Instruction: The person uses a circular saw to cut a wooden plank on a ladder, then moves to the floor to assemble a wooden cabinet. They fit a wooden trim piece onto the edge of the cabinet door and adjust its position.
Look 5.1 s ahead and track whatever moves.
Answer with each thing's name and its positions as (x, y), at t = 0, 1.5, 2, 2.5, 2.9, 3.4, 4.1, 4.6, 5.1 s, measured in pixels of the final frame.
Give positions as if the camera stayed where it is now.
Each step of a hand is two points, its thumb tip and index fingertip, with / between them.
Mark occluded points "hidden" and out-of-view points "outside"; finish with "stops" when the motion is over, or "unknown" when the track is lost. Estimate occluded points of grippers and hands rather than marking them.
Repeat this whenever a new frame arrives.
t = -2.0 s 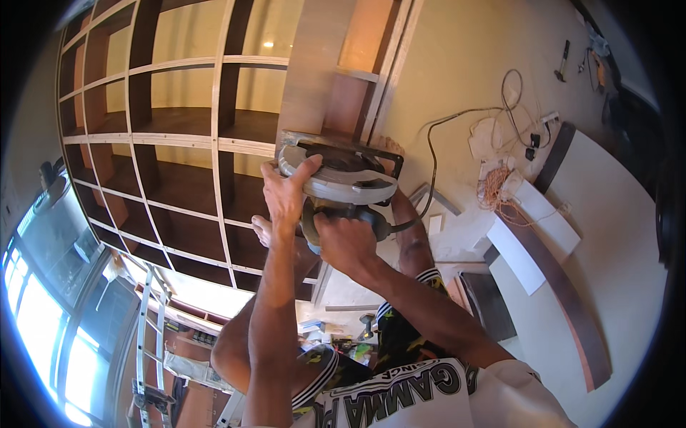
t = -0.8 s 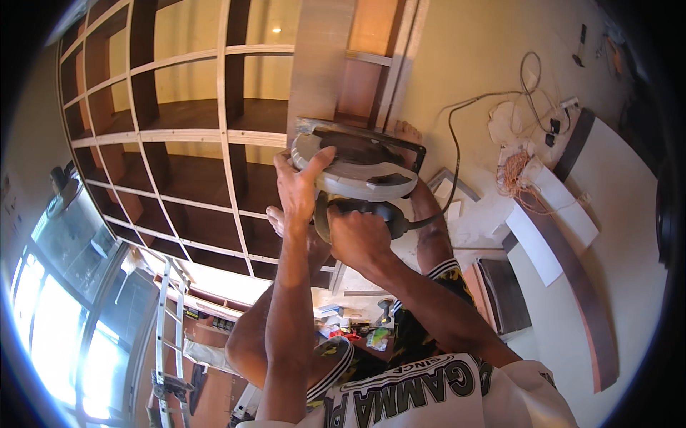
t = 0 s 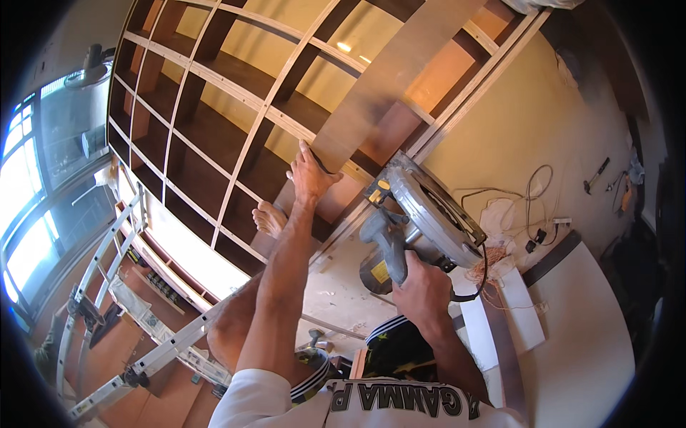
grey circular saw: (420, 223) (381, 225) (366, 222) (367, 221) (372, 215) (339, 188) (342, 183) stops
long brown wooden plank: (375, 94) (348, 99) (349, 83) stops
left hand: (339, 175)/(298, 142) (330, 160)/(297, 126) (356, 144)/(332, 130) (433, 237)/(415, 223) (382, 211)/(348, 144) (324, 161)/(317, 158) (328, 161)/(316, 155) (328, 154)/(318, 151) (323, 153)/(316, 150)
right hand: (396, 278)/(405, 265) (378, 275)/(387, 255) (347, 269)/(353, 249) (341, 284)/(348, 274) (332, 267)/(333, 261) (310, 232)/(310, 222) (308, 228)/(310, 217) stops

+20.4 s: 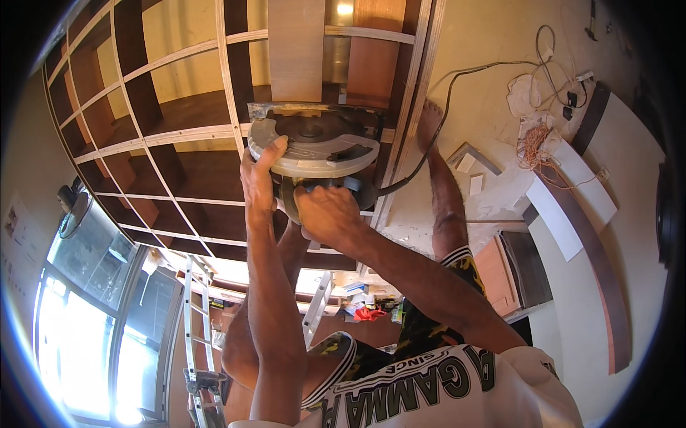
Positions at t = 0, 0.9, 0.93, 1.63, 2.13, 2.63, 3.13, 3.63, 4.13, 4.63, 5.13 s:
left hand: (278, 140)/(276, 135) (276, 140)/(275, 136) (276, 139)/(275, 136) (276, 142)/(274, 137) (273, 138)/(272, 136) (273, 141)/(270, 138) (269, 138)/(269, 137) (267, 137)/(267, 137) (268, 139)/(267, 137) (262, 136)/(265, 135) (261, 135)/(264, 135)

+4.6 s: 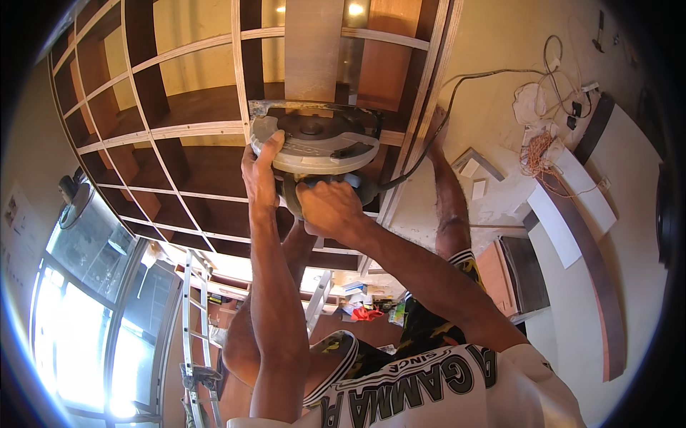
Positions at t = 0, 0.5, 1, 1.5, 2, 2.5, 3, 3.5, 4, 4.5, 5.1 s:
grey circular saw: (315, 148) (314, 146) (311, 146) (310, 147) (307, 147) (305, 145) (297, 146) (295, 145) (292, 145) (288, 139) (285, 148)
left hand: (273, 134)/(275, 133) (272, 133)/(275, 133) (267, 132)/(273, 132) (264, 132)/(270, 133) (260, 134)/(266, 136) (257, 134)/(261, 141) (259, 132)/(262, 141) (252, 132)/(258, 141) (250, 131)/(253, 142) (250, 129)/(251, 143) (231, 143)/(245, 153)
right hand: (309, 205)/(313, 201) (311, 208)/(312, 202) (310, 210)/(311, 203) (309, 210)/(309, 200) (306, 208)/(307, 201) (309, 214)/(302, 197) (307, 207)/(302, 191) (306, 207)/(300, 192) (303, 204)/(299, 189) (305, 205)/(300, 184) (298, 209)/(294, 195)

